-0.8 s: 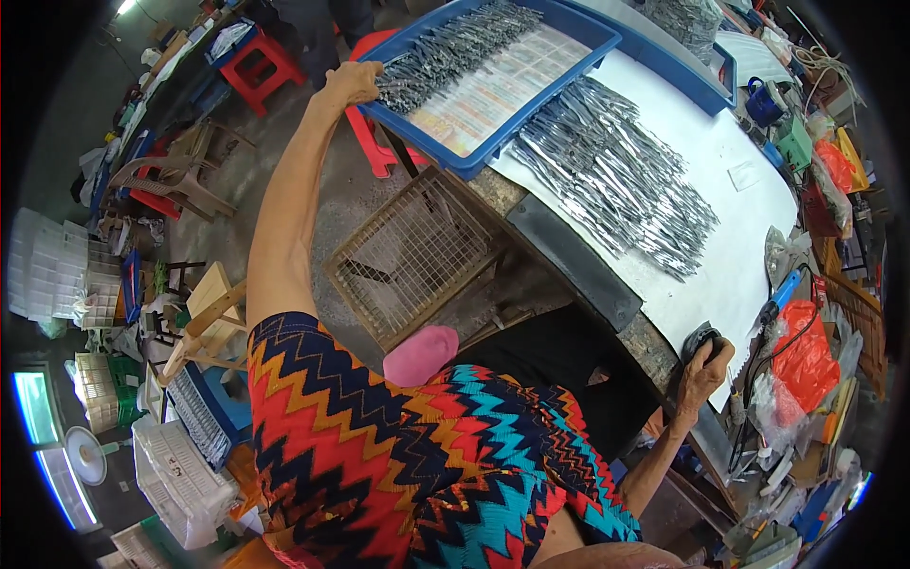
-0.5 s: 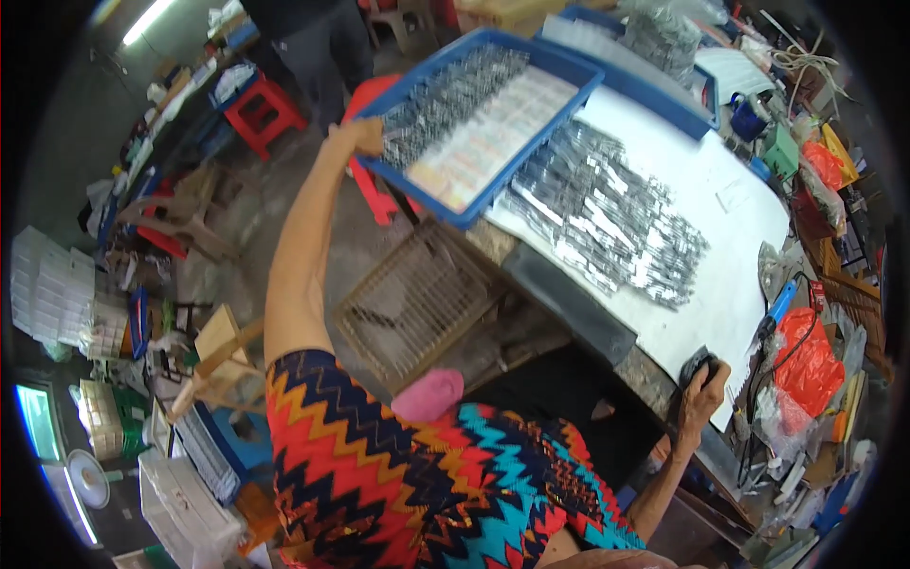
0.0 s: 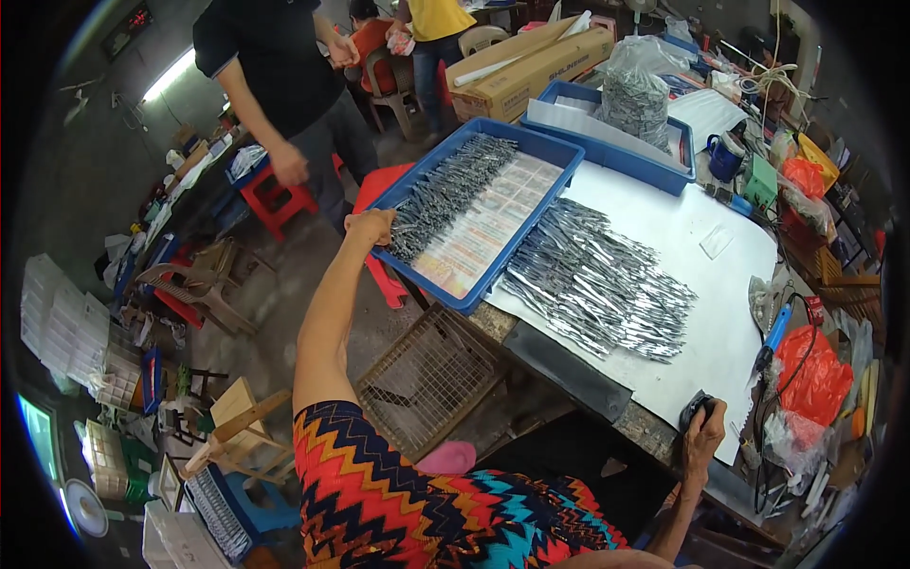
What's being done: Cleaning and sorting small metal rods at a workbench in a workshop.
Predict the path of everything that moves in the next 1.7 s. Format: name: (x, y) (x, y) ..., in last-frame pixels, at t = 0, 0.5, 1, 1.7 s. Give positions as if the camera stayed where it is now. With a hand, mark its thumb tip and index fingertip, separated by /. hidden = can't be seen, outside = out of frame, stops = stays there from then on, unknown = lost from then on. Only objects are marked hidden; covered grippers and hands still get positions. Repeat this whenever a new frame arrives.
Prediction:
left hand: (375, 240)/(394, 218) (373, 242)/(397, 213) (380, 241)/(409, 218) (386, 242)/(415, 220)

